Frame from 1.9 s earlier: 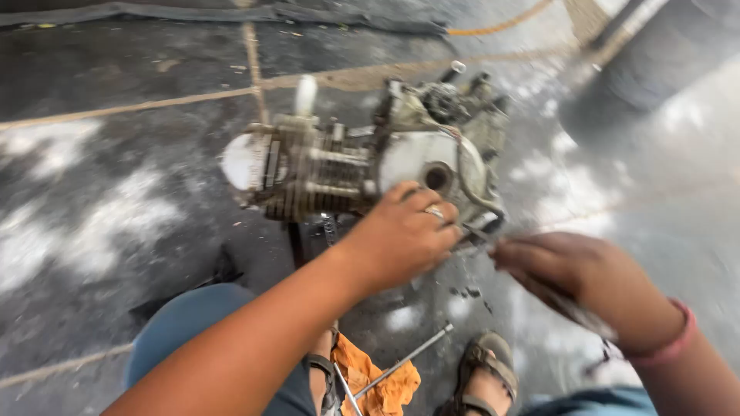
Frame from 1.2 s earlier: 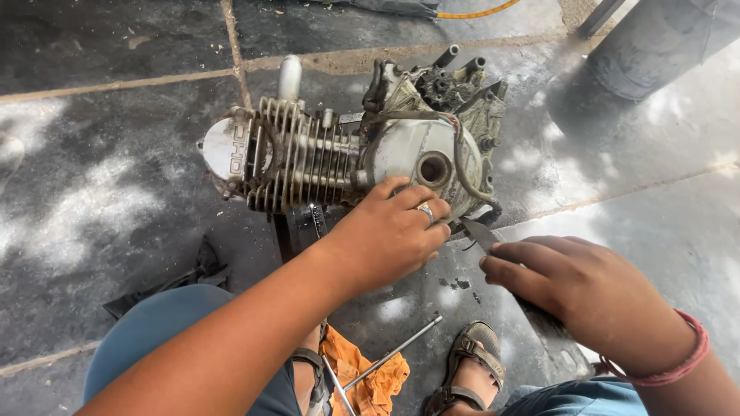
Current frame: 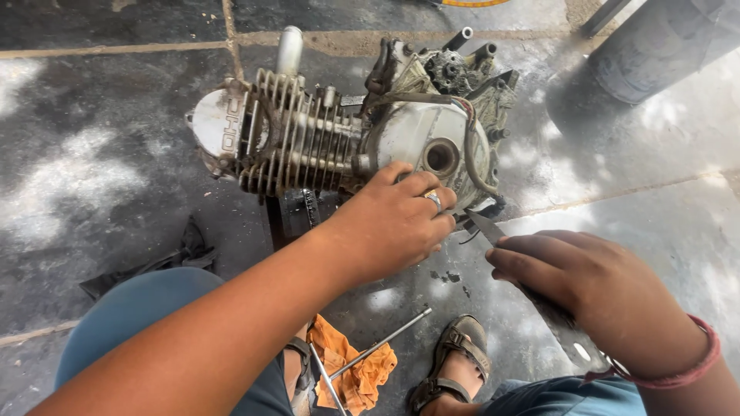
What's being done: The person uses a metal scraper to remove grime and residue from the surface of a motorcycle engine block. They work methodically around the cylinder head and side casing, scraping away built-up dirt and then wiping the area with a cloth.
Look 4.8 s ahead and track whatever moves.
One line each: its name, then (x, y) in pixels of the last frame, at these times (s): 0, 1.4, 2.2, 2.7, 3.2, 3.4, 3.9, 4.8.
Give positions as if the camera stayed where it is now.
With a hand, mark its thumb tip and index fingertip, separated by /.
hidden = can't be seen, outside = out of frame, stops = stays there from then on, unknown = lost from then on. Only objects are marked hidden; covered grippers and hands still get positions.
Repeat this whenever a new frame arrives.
flat metal scraper blade: (541, 297) (541, 298) (562, 286) (545, 305) (544, 314) (538, 299) (545, 305) (536, 303)
left hand: (433, 248)/(440, 226) (438, 245)/(444, 223) (439, 245)/(444, 223) (435, 246)/(445, 218) (435, 243)/(444, 218) (439, 240)/(451, 215) (427, 168)/(428, 140) (422, 159)/(419, 133)
right hand: (531, 289)/(493, 255) (518, 295)/(497, 259) (529, 279)/(512, 246) (513, 291)/(502, 258) (518, 305)/(502, 268) (509, 295)/(493, 262) (517, 299)/(502, 264) (505, 293)/(492, 266)

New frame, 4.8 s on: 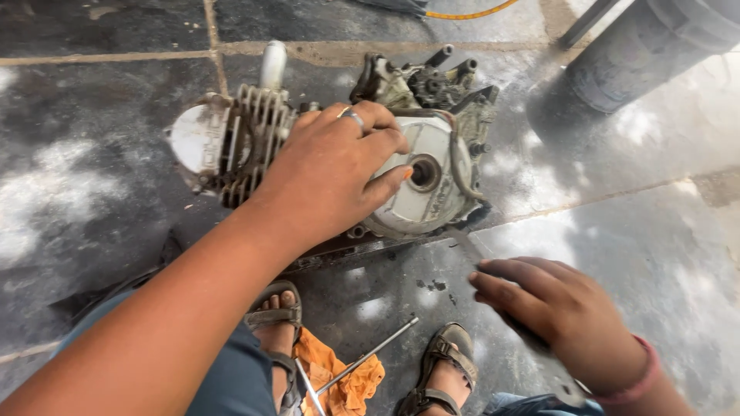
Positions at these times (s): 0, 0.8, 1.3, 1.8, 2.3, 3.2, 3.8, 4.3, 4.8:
flat metal scraper blade: (518, 318) (506, 310) (543, 291) (522, 300) (534, 282) (523, 305) (517, 307) (507, 277) (549, 257)
left hand: (403, 176)/(400, 150) (395, 188)/(392, 160) (397, 201)/(397, 173) (419, 209)/(417, 184) (390, 194)/(389, 165) (389, 193)/(390, 163) (398, 198)/(402, 169) (401, 192)/(405, 166) (397, 197)/(401, 175)
right hand: (488, 308)/(475, 281) (486, 304)/(480, 280) (517, 281)/(518, 259) (491, 290)/(491, 270) (504, 274)/(501, 258) (517, 306)/(485, 287) (513, 304)/(480, 283) (507, 271)/(477, 256) (523, 257)/(512, 248)

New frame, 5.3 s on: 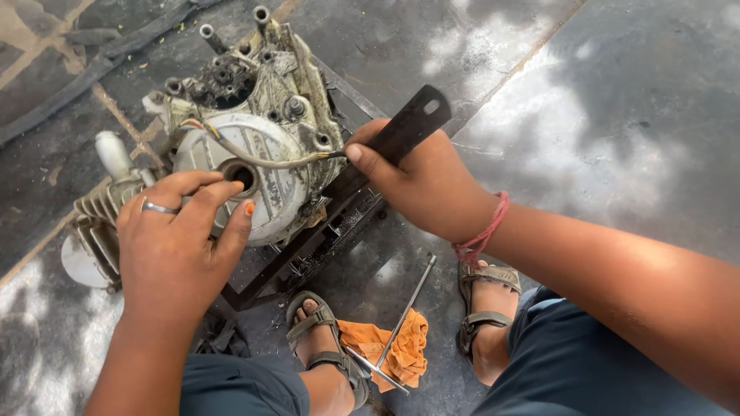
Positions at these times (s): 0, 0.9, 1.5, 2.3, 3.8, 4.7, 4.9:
flat metal scraper blade: (384, 150) (350, 213) (362, 250) (367, 249) hidden (396, 307) (387, 313)
left hand: (246, 208)/(234, 187) (217, 223)/(195, 204) (221, 227)/(207, 214) (207, 212)/(191, 204) (228, 248)/(225, 247) (229, 254)/(200, 238) (240, 244)/(222, 243)
right hand: (351, 153)/(355, 148) (325, 228)/(317, 215) (358, 245)/(333, 239) (358, 244)/(332, 237) (442, 279)/(435, 269) (400, 283)/(395, 274) (321, 266)/(330, 246)

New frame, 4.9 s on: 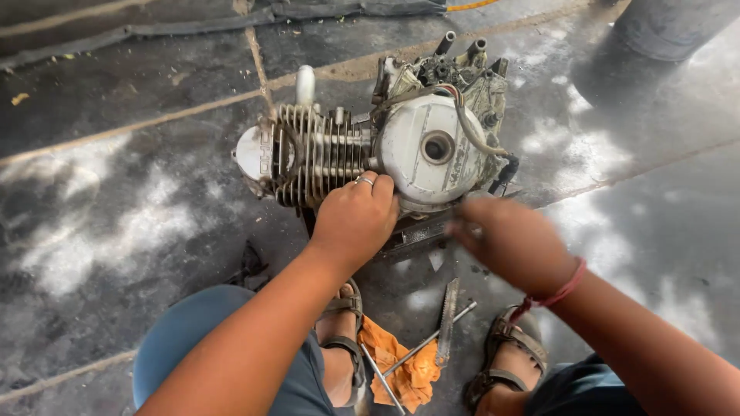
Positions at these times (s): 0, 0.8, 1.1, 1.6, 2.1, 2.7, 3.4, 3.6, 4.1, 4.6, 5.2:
right hand: (446, 250)/(454, 240) (462, 209)/(469, 202) (456, 212)/(473, 203) (466, 211)/(474, 201) (463, 208)/(475, 201) (458, 212)/(474, 203) (455, 210)/(473, 204) (452, 209)/(471, 204) (454, 216)/(474, 204) (450, 221)/(468, 213) (463, 208)/(473, 202)

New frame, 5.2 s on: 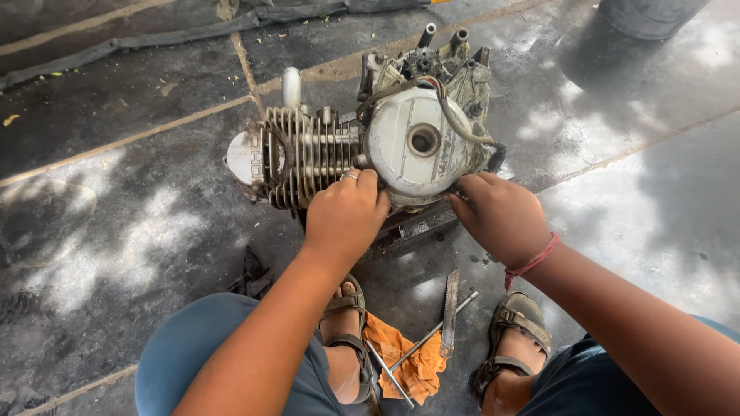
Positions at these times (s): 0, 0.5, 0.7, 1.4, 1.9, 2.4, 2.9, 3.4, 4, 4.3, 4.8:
flat metal scraper blade: (450, 313) (450, 313) (450, 313) (450, 313) (450, 313) (449, 311) (464, 252) (420, 253) (428, 243) (442, 237) (564, 175)
left hand: (385, 191)/(368, 187) (370, 193)/(366, 191) (381, 197)/(368, 193) (371, 189)/(367, 186) (388, 203)/(367, 193) (399, 209)/(371, 185) (414, 182)/(384, 153) (408, 175)/(382, 152) (401, 181)/(375, 158) (391, 180)/(364, 164) (401, 172)/(373, 128)
right hand: (450, 200)/(460, 192) (454, 197)/(463, 194) (453, 199)/(464, 192) (450, 195)/(461, 190) (441, 266)/(447, 257) (441, 325)/(453, 325) (454, 260)/(454, 262) (413, 252)/(406, 259) (417, 251)/(410, 259) (431, 249)/(421, 253) (557, 204)/(565, 167)

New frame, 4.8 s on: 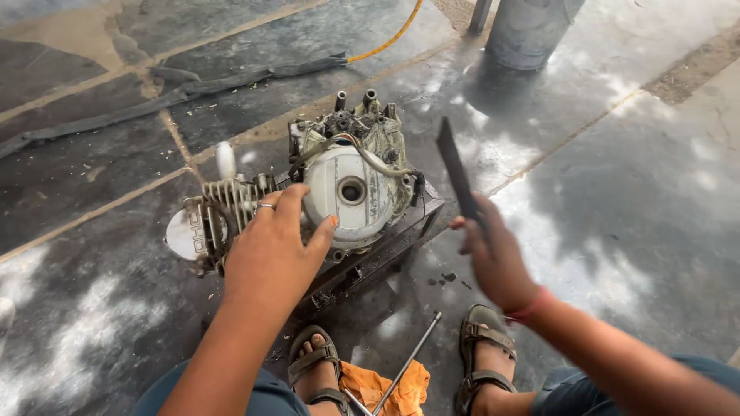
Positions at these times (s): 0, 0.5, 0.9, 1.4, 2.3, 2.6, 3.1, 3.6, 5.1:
flat metal scraper blade: (467, 199) (449, 266) (461, 274) (453, 258) (454, 259) (450, 261) (454, 260) (448, 277) (440, 260)
left hand: (331, 222)/(300, 189) (394, 289)/(379, 233) (399, 289)/(382, 227) (396, 294)/(381, 225) (387, 294)/(382, 227) (387, 295)/(380, 228) (384, 290)/(378, 228) (384, 253)/(373, 226) (348, 230)/(332, 206)
right hand: (469, 223)/(469, 191) (466, 289)/(441, 249) (477, 284)/(446, 252) (469, 271)/(442, 242) (472, 276)/(445, 244) (468, 275)/(443, 245) (477, 279)/(449, 243) (480, 299)/(446, 265) (454, 276)/(447, 255)

